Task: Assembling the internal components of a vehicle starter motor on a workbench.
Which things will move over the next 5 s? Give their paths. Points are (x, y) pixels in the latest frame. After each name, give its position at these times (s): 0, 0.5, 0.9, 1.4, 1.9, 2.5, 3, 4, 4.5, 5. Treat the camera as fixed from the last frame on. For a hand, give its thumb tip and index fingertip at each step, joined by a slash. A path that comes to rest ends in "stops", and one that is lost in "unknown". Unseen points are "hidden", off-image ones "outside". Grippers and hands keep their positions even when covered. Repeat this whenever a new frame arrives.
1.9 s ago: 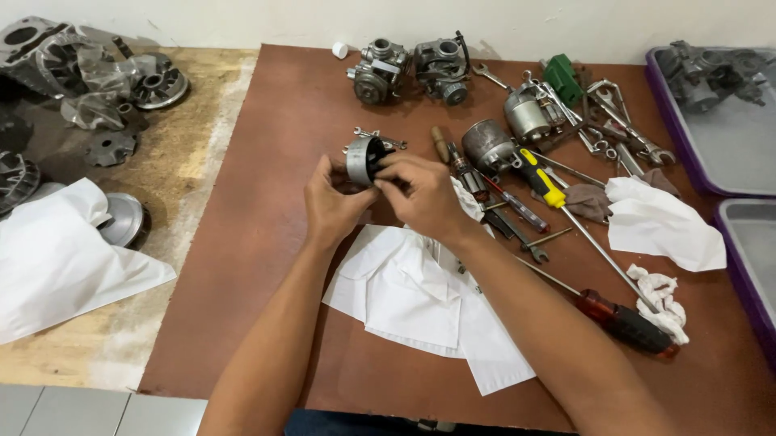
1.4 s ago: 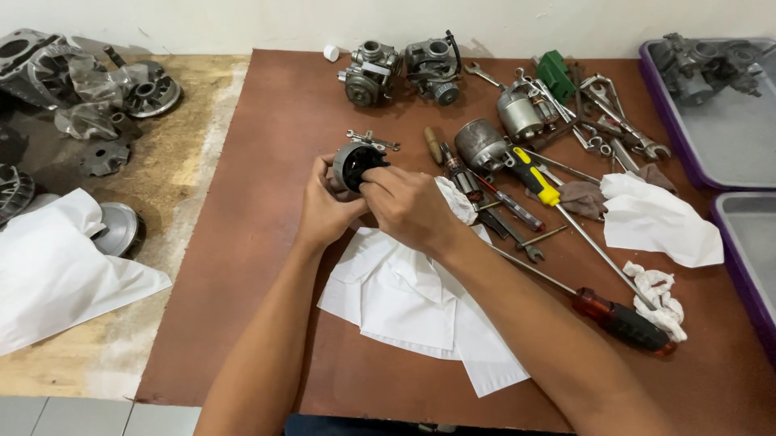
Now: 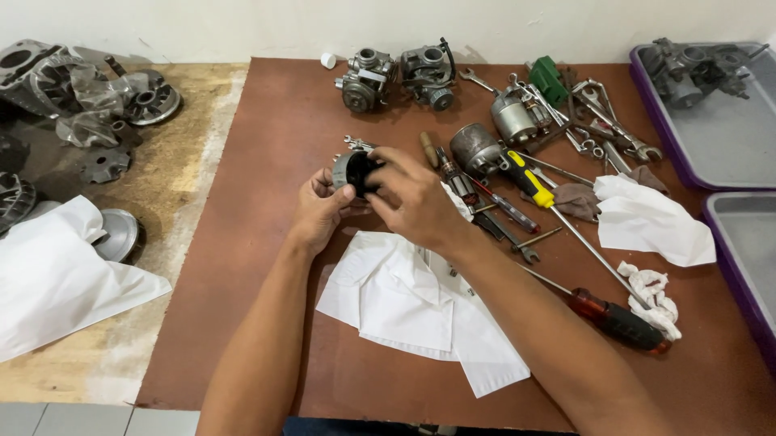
round metal starter motor end cap: (350, 174) (354, 177) (357, 182) (362, 187) (361, 181) (368, 178) (377, 182) (359, 177) stops
black plastic brush holder ring: (361, 172) (366, 178) (370, 184) (377, 190) (373, 180) (380, 179) (388, 182) (370, 175) stops
left hand: (362, 186)/(341, 185) (361, 190)/(343, 187) (363, 194)/(344, 191) (366, 202)/(345, 194) (367, 202)/(343, 190) (369, 194)/(353, 187) (377, 202)/(357, 187) (359, 190)/(350, 184) (355, 184)/(350, 187) (358, 180)/(353, 188)
right hand: (371, 193)/(367, 179) (373, 201)/(361, 168) (375, 206)/(363, 164) (375, 212)/(365, 166) (388, 173)/(383, 162) (391, 161)/(390, 157) (399, 161)/(396, 158) (380, 189)/(382, 188) (382, 186)/(385, 185) (382, 188)/(379, 177)

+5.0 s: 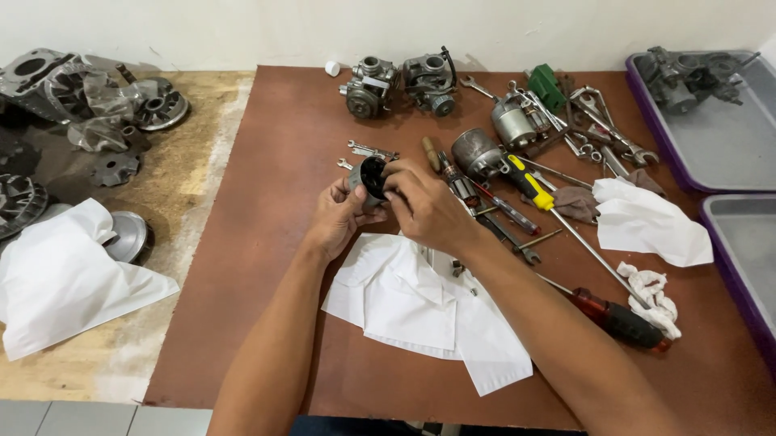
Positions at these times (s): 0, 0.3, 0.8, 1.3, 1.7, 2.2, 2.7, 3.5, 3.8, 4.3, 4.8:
round metal starter motor end cap: (366, 182) (369, 182) (373, 185) (373, 193) (362, 215) (362, 214) (367, 217) (365, 219) (351, 210) (349, 220) (345, 214)
black plastic brush holder ring: (376, 177) (378, 178) (384, 181) (377, 192) (368, 216) (366, 216) (371, 219) (370, 221) (405, 221) (405, 238) (413, 214)
left hand: (362, 184)/(357, 191) (364, 184)/(359, 191) (368, 188)/(360, 193) (305, 167)/(368, 174) (335, 170)/(369, 206) (351, 178)/(365, 201) (358, 184)/(370, 210) (359, 186)/(371, 209) (344, 179)/(361, 203) (351, 183)/(370, 208) (343, 182)/(358, 203)
right hand: (386, 191)/(384, 180) (387, 200)/(385, 194) (385, 201)/(374, 181) (389, 206)/(377, 204) (378, 226)/(374, 228) (378, 215)/(373, 193) (372, 196)/(366, 197) (365, 190)/(371, 195) (406, 197)/(407, 195) (411, 216)/(419, 224) (426, 202)/(425, 198)

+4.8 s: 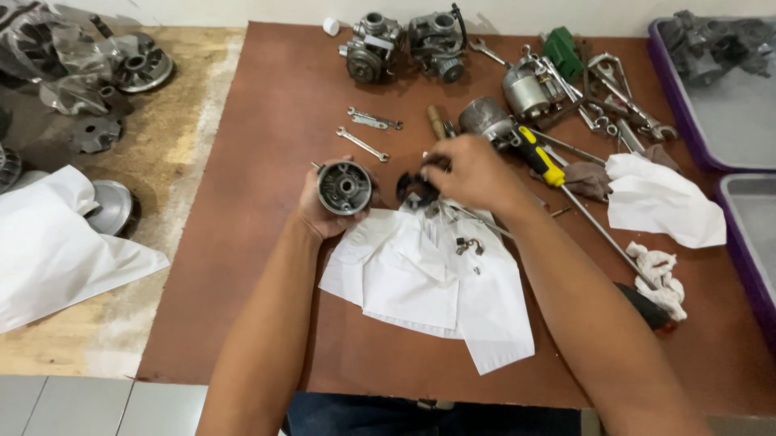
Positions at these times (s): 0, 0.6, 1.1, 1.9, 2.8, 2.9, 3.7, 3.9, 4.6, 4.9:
black plastic brush holder ring: (417, 190) (411, 184) (411, 181) (419, 149) (428, 144) (431, 143) (508, 136) (503, 139) (465, 176) (447, 183)
right hand: (431, 177)/(430, 173) (429, 170)/(426, 166) (429, 167)/(426, 166) (435, 133)/(440, 137) (452, 121)/(458, 127) (457, 122)/(460, 120) (499, 117)/(488, 122) (490, 120)/(482, 122) (451, 150)/(450, 142) (446, 154)/(446, 147)

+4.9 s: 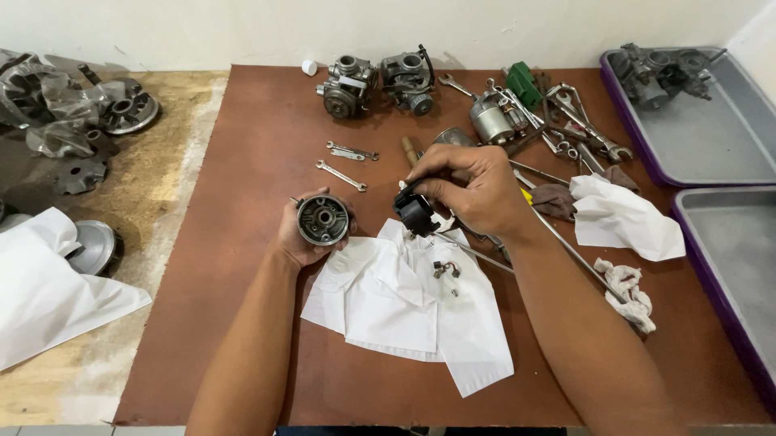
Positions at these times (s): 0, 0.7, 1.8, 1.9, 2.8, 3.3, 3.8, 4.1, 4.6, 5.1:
black plastic brush holder ring: (415, 211) (406, 215) (385, 246) (383, 242) (397, 213) (404, 194) (405, 203) (407, 201) (387, 231) (376, 252)
right hand: (412, 185)/(411, 178) (410, 198)/(408, 188) (389, 259)/(378, 232) (391, 252)/(373, 226) (425, 207)/(410, 188) (439, 188)/(431, 176) (436, 195)/(432, 184) (437, 192)/(430, 184) (390, 249)/(379, 224) (413, 236)/(411, 232)

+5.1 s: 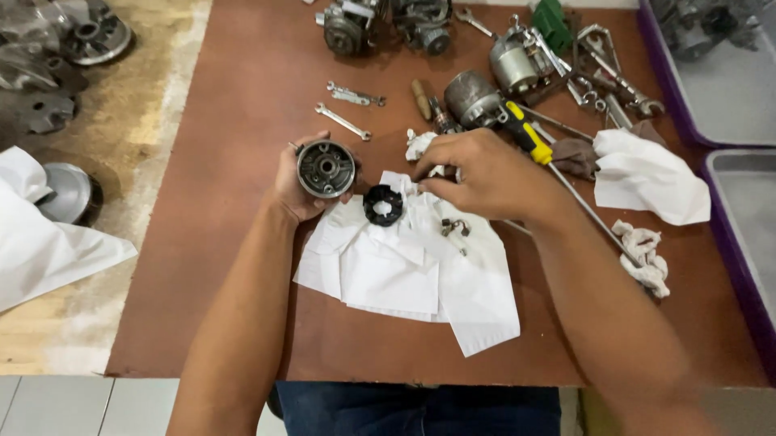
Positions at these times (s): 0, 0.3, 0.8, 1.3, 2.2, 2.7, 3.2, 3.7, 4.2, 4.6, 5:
round metal starter motor end cap: (325, 168) (324, 165) (333, 165) (341, 165) (351, 167) stops
small metal terminal bolt: hidden hidden (437, 196) (414, 183) (365, 173) (369, 176) (373, 171) (367, 177) hidden hidden hidden
left hand: (317, 126)/(345, 152) (318, 124)/(344, 149) (323, 123)/(351, 153) (328, 122)/(351, 156) (334, 120)/(343, 156) (337, 118)/(346, 155) (340, 111)/(340, 153) (332, 113)/(348, 159) (334, 110)/(350, 161) stops
right hand: (425, 188)/(423, 183) (471, 193)/(466, 190) (446, 202)/(443, 198) (416, 184)/(409, 179) (372, 169)/(364, 173) (372, 175)/(366, 174) (376, 170)/(372, 169) (373, 168)/(375, 170) (366, 159)/(373, 166) (363, 163)/(369, 167) (360, 165)/(364, 173)

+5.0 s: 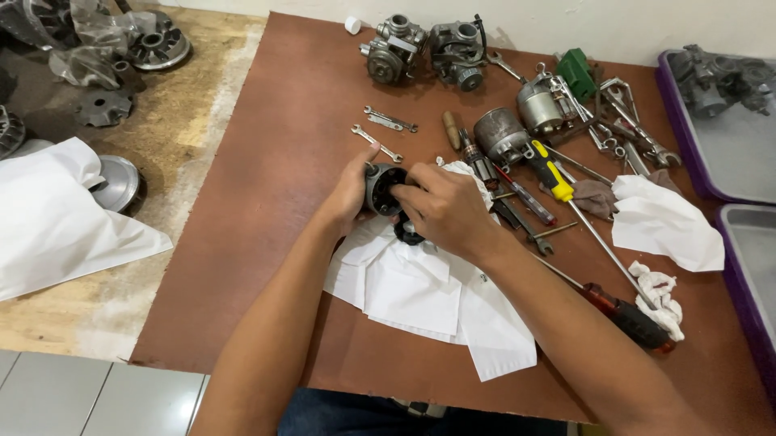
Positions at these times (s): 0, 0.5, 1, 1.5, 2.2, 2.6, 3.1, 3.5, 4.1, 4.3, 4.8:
left hand: (381, 136)/(379, 178) (382, 137)/(378, 177) (373, 137)/(377, 178) (366, 139)/(379, 177) (373, 145)/(383, 180) (377, 145)/(385, 178) (384, 152)/(389, 182) (383, 152)/(389, 182) (372, 146)/(384, 171) stops
right hand: (397, 186)/(400, 194) (397, 177)/(412, 194) (397, 178)/(411, 190) (404, 178)/(405, 181) (402, 185)/(400, 159) (401, 186)/(397, 164) (402, 194)/(408, 161) (404, 193)/(409, 173) (403, 174)/(408, 167) (402, 172)/(404, 166) (399, 175)/(389, 137)

